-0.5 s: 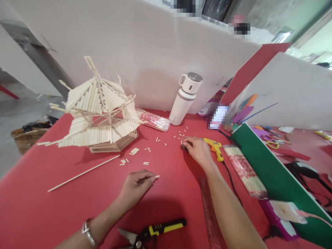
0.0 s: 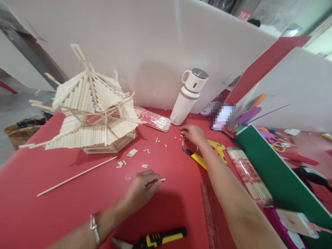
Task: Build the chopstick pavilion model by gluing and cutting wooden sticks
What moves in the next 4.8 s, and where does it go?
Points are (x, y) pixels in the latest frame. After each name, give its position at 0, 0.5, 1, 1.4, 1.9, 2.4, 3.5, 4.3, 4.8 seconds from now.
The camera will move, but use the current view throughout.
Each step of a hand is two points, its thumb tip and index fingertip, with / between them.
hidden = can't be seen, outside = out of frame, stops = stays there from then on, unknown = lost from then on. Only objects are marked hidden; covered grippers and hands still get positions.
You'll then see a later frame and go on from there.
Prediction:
left hand: (160, 180)/(163, 183) (160, 185)/(165, 187) (160, 186)/(165, 189) (159, 181)/(163, 186) (162, 183)/(166, 186) (163, 186)/(167, 186) stops
right hand: (183, 132)/(181, 131) (153, 149)/(153, 151) (160, 151)/(159, 152) (195, 136)/(194, 136) (159, 148)/(154, 148) (160, 148)/(157, 148) stops

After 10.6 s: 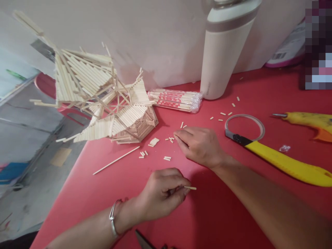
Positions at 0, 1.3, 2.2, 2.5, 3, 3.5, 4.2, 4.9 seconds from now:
short wooden stick: (191, 187) (182, 178) (186, 188) stops
left hand: (187, 188)/(195, 191) (180, 177)/(186, 178) (180, 187)/(189, 191) (179, 185)/(189, 190) (180, 185)/(188, 190) (179, 183)/(185, 187) (178, 183)/(185, 189) (178, 184)/(185, 191)
right hand: (180, 135)/(178, 138) (203, 118)/(200, 119) (180, 148)/(178, 149) (184, 144)/(182, 144) (203, 132)/(201, 134) (212, 118)/(213, 118) (218, 116)/(217, 117) (172, 140)/(169, 138)

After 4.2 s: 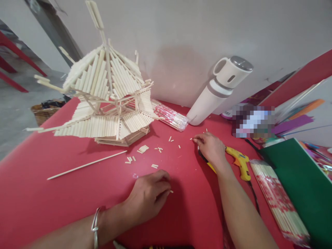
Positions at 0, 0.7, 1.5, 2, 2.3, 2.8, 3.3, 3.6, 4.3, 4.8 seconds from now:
tiny cut wooden piece: (191, 139) (191, 139) (191, 139) (191, 139) (191, 139) (191, 139) (191, 139) (191, 140) (160, 148) (163, 148)
left hand: (166, 189)/(170, 194) (166, 190)/(170, 195) (166, 188)/(170, 194) (166, 185)/(171, 187) (167, 186)/(172, 188) (167, 186)/(172, 191) (166, 186)/(171, 191) (166, 188)/(171, 192) (166, 189)/(173, 192) (162, 173)/(168, 173)
right hand: (196, 139)/(194, 139) (162, 151)/(158, 148) (181, 149)/(179, 149) (206, 137)/(203, 138) (198, 141)/(197, 142) (196, 141)/(193, 139) (193, 138)/(189, 138) (195, 142)/(191, 143) (163, 148)/(159, 149) (167, 146)/(163, 145)

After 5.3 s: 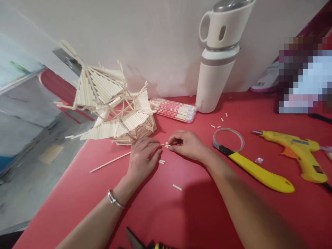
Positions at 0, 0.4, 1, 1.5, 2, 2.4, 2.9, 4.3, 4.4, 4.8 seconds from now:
wooden chopstick pavilion model: (110, 107) (110, 107) (110, 107) (110, 107) (62, 102) outside (2, 129) outside (0, 145) outside
left hand: (160, 148)/(161, 147) (161, 148)/(162, 146) (162, 147)/(163, 148) (132, 136)/(127, 139) unknown
right hand: (171, 147)/(169, 146) (171, 146)/(169, 146) (170, 146)/(169, 147) (169, 145)/(169, 147) (166, 146)/(167, 148) (122, 166)/(131, 165) unknown

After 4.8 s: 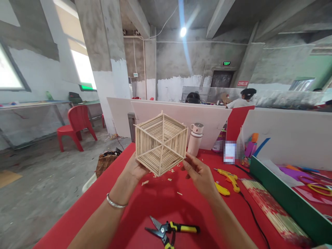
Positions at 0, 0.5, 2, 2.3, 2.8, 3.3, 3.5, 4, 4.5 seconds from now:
wooden chopstick pavilion model: (161, 143) (161, 145) (160, 147) (160, 148) stops
right hand: (184, 162)/(182, 154) (183, 163)/(181, 156) (181, 163)/(179, 158) (181, 164)/(180, 158) (182, 165)/(179, 159) (181, 166)/(178, 162) (181, 166)/(178, 162) (181, 166)/(178, 162) (182, 165)/(179, 158)

